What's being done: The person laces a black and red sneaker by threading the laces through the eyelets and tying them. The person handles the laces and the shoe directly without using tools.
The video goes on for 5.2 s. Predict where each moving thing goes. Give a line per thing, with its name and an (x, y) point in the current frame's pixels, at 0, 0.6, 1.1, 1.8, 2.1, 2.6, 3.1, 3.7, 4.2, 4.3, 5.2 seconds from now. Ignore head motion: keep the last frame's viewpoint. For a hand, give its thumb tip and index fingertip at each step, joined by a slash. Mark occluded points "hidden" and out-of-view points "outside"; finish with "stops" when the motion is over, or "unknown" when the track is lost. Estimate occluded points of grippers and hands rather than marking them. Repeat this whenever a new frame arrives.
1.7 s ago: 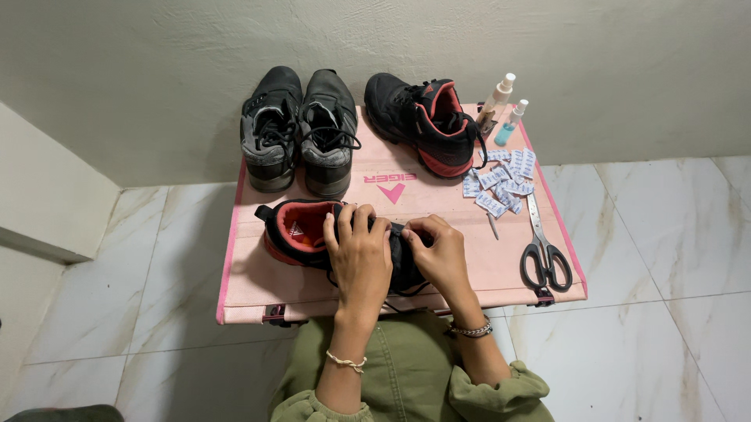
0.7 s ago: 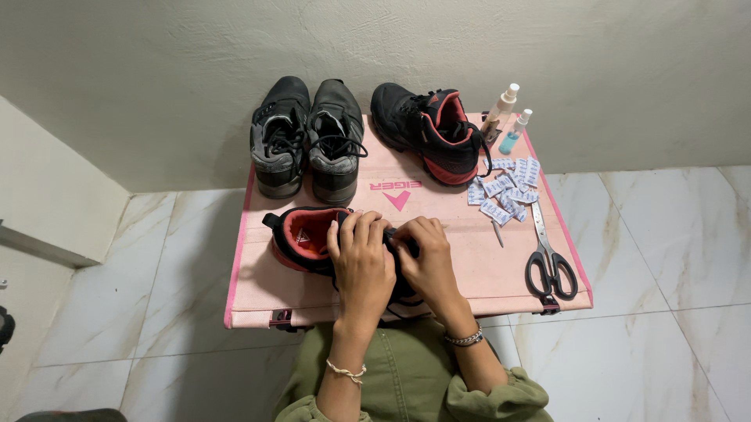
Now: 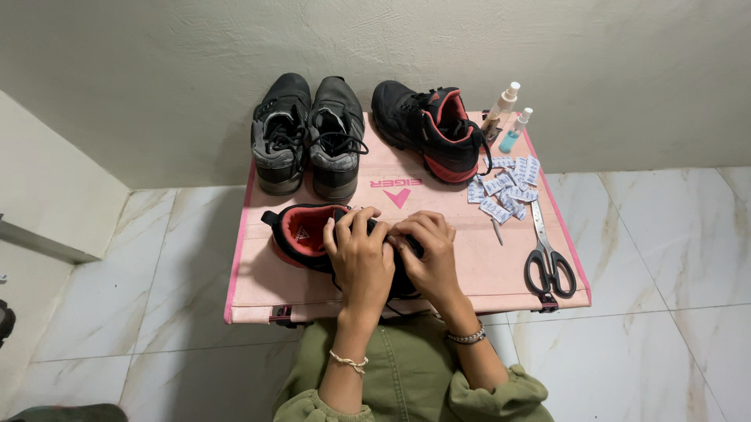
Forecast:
black and red sneaker: (338, 243) (348, 240) (352, 242) (358, 242) (396, 235) (414, 234) (418, 236) (423, 232) (422, 231) (425, 234) (423, 240)
black shoelace: (393, 240) (391, 254) (383, 260) (388, 253) (425, 243) (444, 238) (443, 251) (465, 243) (469, 236) (467, 236) (413, 264)
left hand: (386, 247)/(387, 234) (369, 240)/(369, 241) (372, 249)/(370, 249) (385, 268)/(377, 265) (417, 264)/(414, 257) (442, 258)/(438, 258) (410, 255)/(402, 257) (440, 243)/(443, 240) (435, 241)/(438, 248) (438, 244)/(436, 246) (393, 274)/(396, 279)
right hand: (391, 237)/(392, 235) (407, 249)/(408, 245) (408, 266)/(407, 240) (408, 286)/(420, 225) (446, 277)/(456, 216) (462, 252)/(466, 216) (474, 239)/(474, 220) (478, 242)/(486, 242) (496, 244)/(495, 231) (486, 251)/(491, 223) (433, 267)/(429, 258)

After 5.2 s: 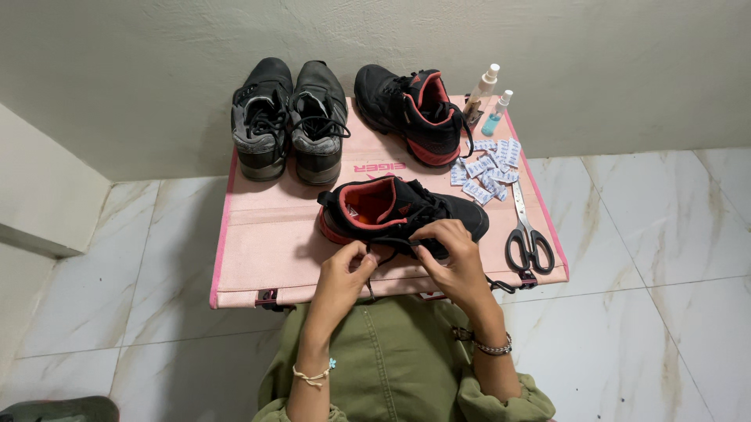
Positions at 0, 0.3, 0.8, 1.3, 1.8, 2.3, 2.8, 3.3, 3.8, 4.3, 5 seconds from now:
black shoelace: (393, 244) (382, 240) (382, 248) (404, 238) (387, 227) (356, 221) (387, 179) (400, 192) (399, 193) (389, 212) (373, 205)
left hand: (375, 255)/(378, 260) (330, 245)/(339, 264) (352, 238)/(348, 239) (374, 255)/(401, 259) (398, 254)/(392, 212) (343, 220)/(363, 208) (400, 182)/(387, 160) (399, 201)/(397, 202) (405, 223)/(410, 218) (342, 193)/(364, 205) (267, 191)/(285, 196)
right hand: (413, 246)/(409, 237) (409, 247)/(408, 223) (406, 238)/(406, 234) (404, 219)/(398, 229) (396, 220)/(395, 224) (386, 236)/(380, 233) (390, 178)/(389, 170) (412, 194)/(411, 191) (402, 196)/(403, 191) (460, 178)/(452, 167) (448, 225)/(453, 205)

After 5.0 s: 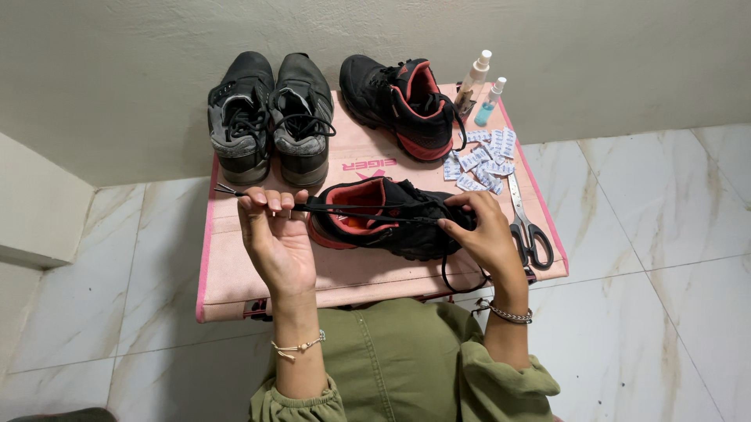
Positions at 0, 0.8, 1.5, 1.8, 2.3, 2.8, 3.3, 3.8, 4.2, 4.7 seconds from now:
black and red sneaker: (392, 218) (393, 221) (393, 221) (393, 221) (393, 221) (388, 220) (389, 219) (393, 221) (391, 221) (383, 237)
black shoelace: (358, 211) (421, 208) (417, 213) (401, 209) (367, 210) (334, 209) (325, 209) (296, 208) (356, 195) (381, 208)
left hand: (242, 200)/(263, 205) (346, 211)/(351, 216) (360, 230)/(362, 228) (319, 208)/(337, 213) (273, 204)/(287, 203) (245, 208)/(254, 206) (234, 208)/(244, 203) (150, 243)/(159, 239) (281, 200)/(302, 202) (362, 194)/(379, 188)
right hand: (441, 224)/(446, 202) (466, 210)/(469, 202) (481, 211)/(488, 191) (479, 209)/(487, 189) (474, 215)/(477, 194) (447, 211)/(460, 212) (441, 207)/(461, 211) (458, 206)/(472, 191) (463, 206)/(473, 200) (440, 247)/(439, 241)

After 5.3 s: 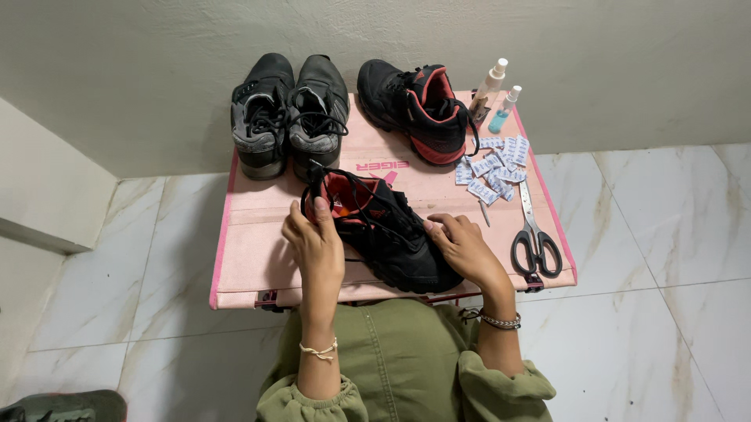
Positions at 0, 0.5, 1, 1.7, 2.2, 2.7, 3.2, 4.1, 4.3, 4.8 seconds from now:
black and red sneaker: (383, 234) (380, 235) (371, 228) (373, 221) stops
black shoelace: (358, 205) (373, 215) (352, 214) (405, 184) (437, 188) (379, 229) (385, 233) (402, 223) (406, 212) (413, 208)
left hand: (320, 198)/(298, 202) (354, 217)/(323, 232) (343, 243)/(328, 247) (383, 211)/(365, 175) (413, 232)/(421, 220) (370, 203)/(388, 215) (368, 213)/(374, 215) (377, 203)/(391, 167) (424, 227)/(421, 208) (403, 211)/(392, 189)
right hand: (425, 224)/(426, 218) (411, 224)/(400, 206) (415, 213)/(403, 187) (426, 200)/(416, 205) (448, 179)/(441, 156) (440, 218)/(417, 174) (418, 237)/(417, 232) (411, 229)/(398, 224) (414, 226)/(405, 227) (429, 204)/(417, 217)

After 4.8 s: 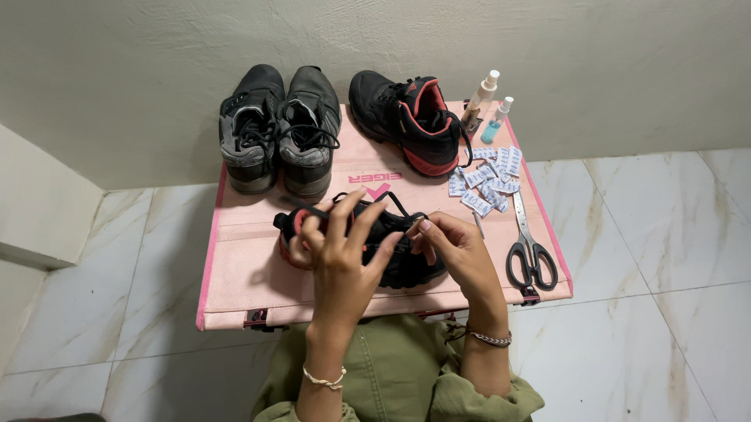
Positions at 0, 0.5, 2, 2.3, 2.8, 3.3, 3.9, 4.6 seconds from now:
black shoelace: (405, 225) (383, 230) (471, 214) (473, 229) (434, 224) (457, 224) (413, 218) (430, 213)
left hand: (394, 231)/(383, 207) (343, 214)/(355, 244) (383, 235)/(395, 212) (399, 238)/(394, 234) (378, 281)/(399, 254) (399, 280)/(395, 271) (362, 251)/(371, 236) (408, 205)/(446, 172)
right hand: (421, 222)/(409, 235) (415, 238)/(407, 233) (513, 205)/(483, 189) (480, 212)/(455, 212) (443, 213)/(424, 231) (474, 224)/(447, 240) (435, 224)/(431, 249) (432, 221)/(425, 251)

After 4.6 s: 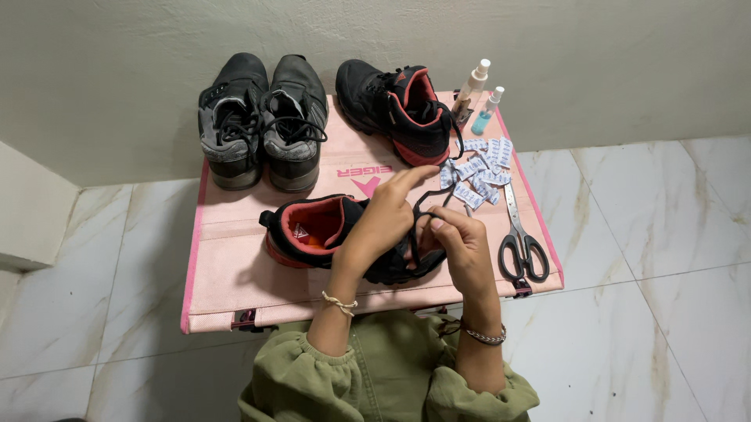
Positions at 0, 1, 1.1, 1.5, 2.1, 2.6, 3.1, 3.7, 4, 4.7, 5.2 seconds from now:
black shoelace: (422, 211) (424, 207) (426, 208) (426, 202) (409, 223) (392, 218) (355, 238) (359, 240) (435, 204) (403, 218) (401, 219)
left hand: (399, 202)/(438, 167) (425, 236)/(417, 214) (432, 228)/(423, 224) (431, 219)/(435, 222) (408, 199)/(411, 200) (386, 180)/(395, 182) (318, 157)/(360, 171) (286, 150)/(288, 152) (437, 209)/(437, 205) (390, 224)/(387, 216) (384, 225)/(386, 220)
right hand: (425, 219)/(418, 250) (436, 206)/(421, 229) (453, 210)/(440, 236) (450, 218)/(432, 242) (407, 246)/(408, 277) (395, 281)/(402, 313) (386, 290)/(404, 319) (413, 276)/(413, 303) (459, 220)/(439, 193) (400, 221)/(401, 219) (400, 230)/(401, 227)

